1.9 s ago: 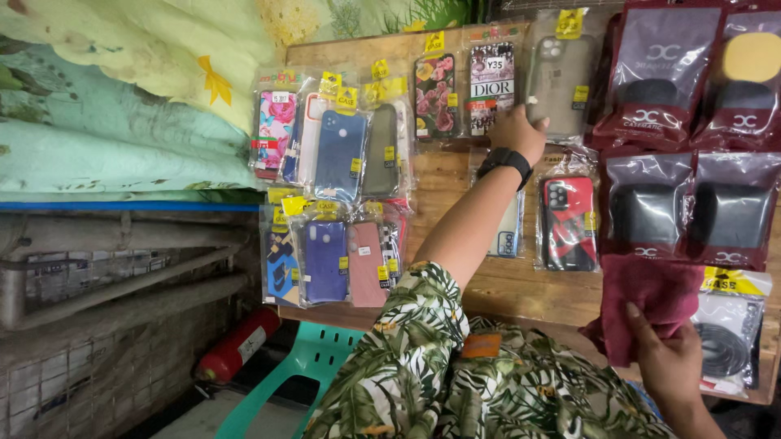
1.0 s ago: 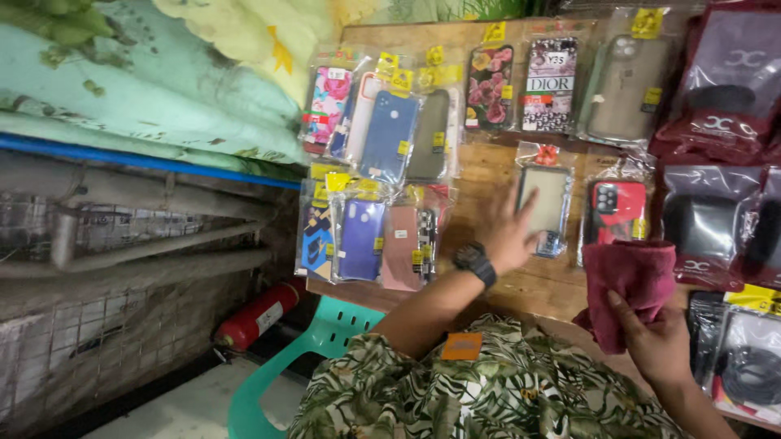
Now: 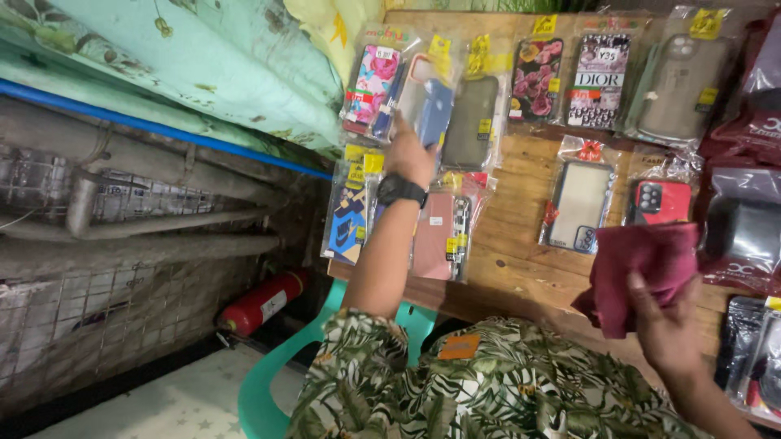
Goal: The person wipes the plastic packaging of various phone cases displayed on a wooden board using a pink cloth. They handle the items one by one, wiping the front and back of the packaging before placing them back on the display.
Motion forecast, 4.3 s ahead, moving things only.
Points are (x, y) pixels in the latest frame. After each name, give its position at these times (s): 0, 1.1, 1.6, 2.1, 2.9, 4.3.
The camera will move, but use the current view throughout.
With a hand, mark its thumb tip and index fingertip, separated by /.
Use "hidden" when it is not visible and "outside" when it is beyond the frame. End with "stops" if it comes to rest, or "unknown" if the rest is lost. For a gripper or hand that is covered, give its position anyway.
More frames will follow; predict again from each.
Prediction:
pink cloth: (641, 271) (585, 199) (593, 197) (626, 188) (583, 229) (623, 230)
packaged slate-blue phone case: (431, 112) (561, 178) (571, 265) (573, 257) (549, 189) (531, 183)
left hand: (437, 150)/(400, 115) (549, 220)/(563, 195) (578, 249)/(574, 226) (586, 261)/(587, 240) (550, 204)/(552, 188) (526, 193)/(528, 185)
right hand: (634, 272)/(664, 250) (559, 231)/(607, 184) (599, 207)/(598, 209) (637, 193)/(632, 183) (582, 231)/(573, 242) (619, 221)/(609, 219)

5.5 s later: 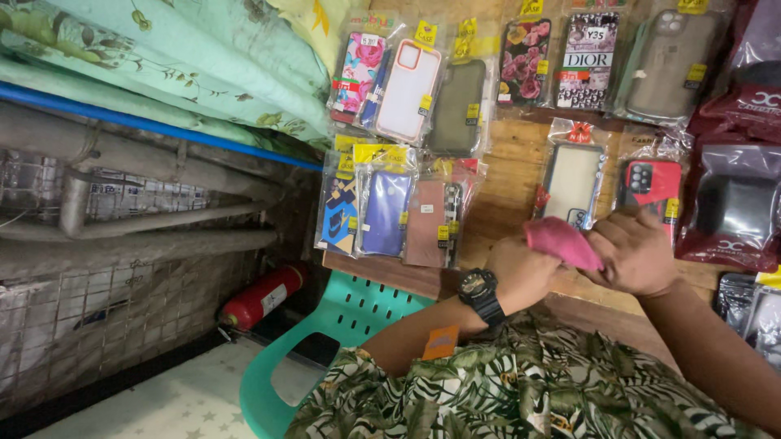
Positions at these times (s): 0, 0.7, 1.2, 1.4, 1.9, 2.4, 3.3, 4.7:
pink cloth: (564, 241) (717, 210) (575, 294) (564, 292) (568, 263) (575, 277) (606, 273) (583, 278)
packaged slate-blue phone case: hidden (518, 179) (569, 190) (579, 204) (569, 179) (583, 185) (594, 182) (594, 182)
packaged dusty-pink phone case: (425, 223) (425, 223) (425, 223) (425, 223) (425, 223) (425, 223) (426, 217) (538, 206)
left hand: (560, 269)/(557, 261) (507, 187)/(501, 184) (546, 200)/(546, 195) (558, 215)/(556, 211) (558, 217)/(543, 193) (561, 219)/(549, 194) (454, 258)/(420, 218) (538, 193)/(539, 170)
right hand: (575, 254)/(588, 234) (670, 248)/(689, 205) (579, 270)/(595, 227) (574, 261)/(579, 243) (577, 227)/(601, 212) (578, 244)/(608, 220) (622, 245)/(637, 225) (559, 234)/(558, 234)

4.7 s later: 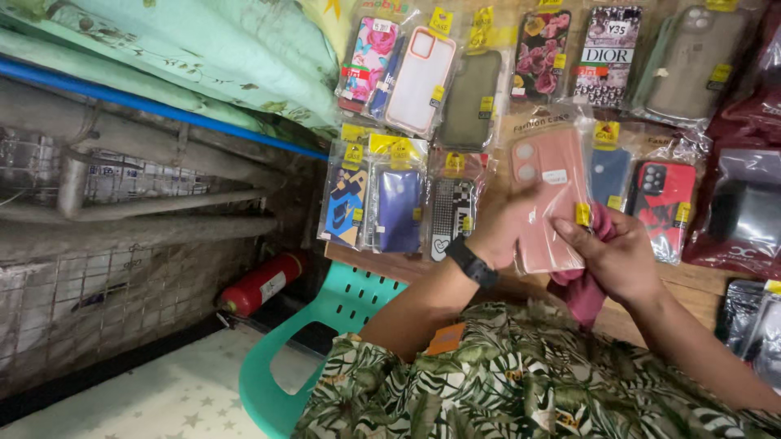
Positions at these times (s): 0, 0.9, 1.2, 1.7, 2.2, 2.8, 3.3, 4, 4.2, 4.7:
pink cloth: (588, 274) (548, 169) (593, 147) (586, 216) (587, 245) (586, 261) (594, 269) (596, 273) (596, 273) (604, 273)
packaged dusty-pink phone case: (547, 199) (555, 192) (558, 189) (551, 170) (547, 179) (535, 209) (538, 219) (542, 220) (543, 219) (568, 206)
left hand: (546, 186)/(549, 163) (535, 175)/(560, 149) (566, 201)/(582, 158) (522, 159)/(550, 133) (530, 159)/(533, 143) (498, 132)/(490, 112) (489, 136)/(501, 122) (498, 135)/(502, 110) (499, 134)/(498, 112) (498, 138)/(509, 133)
right hand: (565, 230)/(564, 229) (541, 227)/(551, 180) (581, 183)/(587, 133) (581, 201)/(584, 172) (573, 229)/(577, 211) (568, 253)/(575, 228) (575, 254)/(576, 231) (579, 257)/(577, 230) (579, 258)/(577, 232) (593, 249)/(599, 232)

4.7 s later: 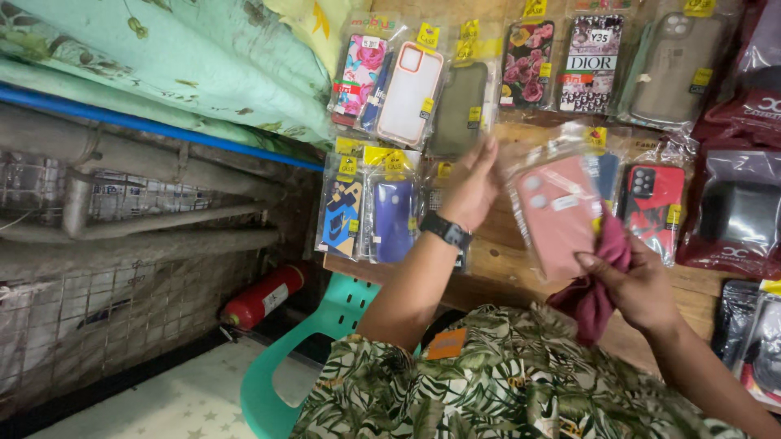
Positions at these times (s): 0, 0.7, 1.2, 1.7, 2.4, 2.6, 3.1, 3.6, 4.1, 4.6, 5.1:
pink cloth: (598, 278) (626, 250) (609, 287) (594, 298) (601, 262) (597, 259) (590, 260) (591, 274) (582, 265) (511, 199) (540, 204)
packaged dusty-pink phone case: (559, 213) (579, 201) (532, 189) (604, 189) (597, 181) (589, 186) (590, 191) (567, 193) stops
packaged black-and-white checkered phone case: (437, 205) (437, 205) (437, 205) (437, 205) (437, 205) (437, 205) (437, 205) (445, 223) (444, 243) (478, 196) (501, 248)
left hand: (488, 149)/(498, 144) (558, 219)/(557, 204) (516, 203)/(516, 189) (582, 203)/(573, 186) (572, 204)/(556, 178) (565, 206)/(554, 170) (572, 208)/(561, 171) (467, 246)/(433, 206) (457, 238)/(429, 211) (492, 209)/(543, 214) (505, 216)/(518, 185)
right hand: (586, 255)/(591, 237) (640, 234)/(629, 228) (606, 289)/(620, 270) (596, 308)/(605, 288) (591, 268)/(631, 232) (582, 270)/(619, 223) (579, 277)/(613, 228) (586, 280)/(599, 245) (583, 258)/(587, 234) (512, 236)/(511, 174) (537, 210)/(545, 172)

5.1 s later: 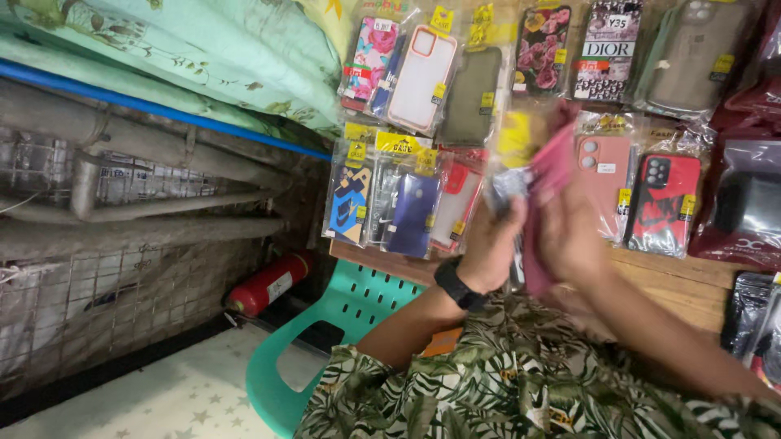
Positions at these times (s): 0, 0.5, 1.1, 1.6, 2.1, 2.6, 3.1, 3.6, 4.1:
pink cloth: (549, 189) (586, 230) (617, 210) (661, 196) (577, 224) (682, 206) (589, 194) (591, 219) (581, 224)
packaged black-and-white checkered phone case: (512, 201) (535, 237) (546, 238) (538, 244) (521, 220) (505, 196) (531, 186) (529, 206) (535, 176)
left hand: (513, 199)/(527, 169) (548, 221)/(558, 210) (561, 221)/(559, 209) (554, 225)/(541, 211) (559, 253)/(558, 232) (498, 171)/(488, 151) (521, 168)/(515, 155) (519, 197)/(499, 173) (521, 171)/(510, 144)
right hand: (545, 196)/(555, 157) (593, 170)/(588, 181) (621, 162)/(612, 181) (747, 161)/(697, 163) (562, 217)/(583, 207) (727, 179)/(741, 161) (610, 170)/(609, 158) (592, 201)/(590, 217) (573, 255)/(589, 204)

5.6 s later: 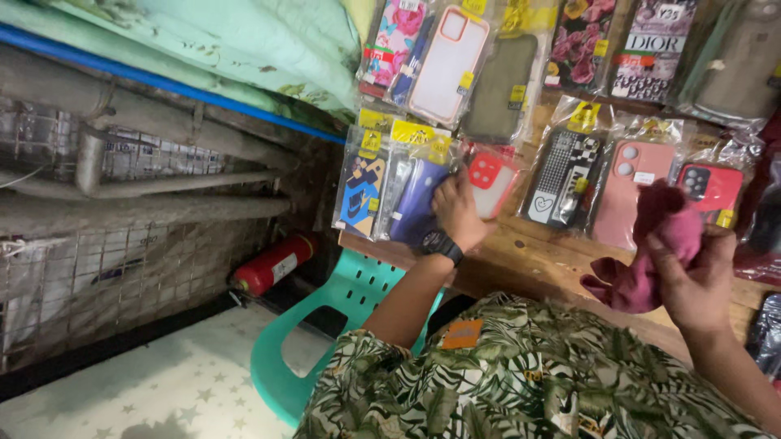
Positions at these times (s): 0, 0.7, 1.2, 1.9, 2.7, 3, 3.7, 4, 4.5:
pink cloth: (649, 248) (562, 206) (632, 162) (684, 199) (633, 222) (646, 226) (623, 230) (663, 203) outside
packaged red-edged clear phone case: (487, 185) (598, 168) (617, 190) (663, 205) (704, 134) (735, 142) (657, 218) (633, 241) (637, 212)
left hand: (493, 222)/(460, 165) (587, 232)/(598, 186) (589, 194)/(604, 154) (613, 187)/(611, 171) (630, 172)/(620, 140) (629, 247)/(619, 180) (598, 259)/(618, 244) (602, 258)/(635, 220) (573, 246)/(592, 214)
right hand: (654, 236)/(686, 231) (570, 247)/(588, 197) (610, 204)/(631, 158) (702, 173)/(691, 171) (631, 199)/(626, 200) (691, 192)/(642, 203) (599, 244)/(607, 205) (653, 215)/(670, 195) outside/(774, 142)

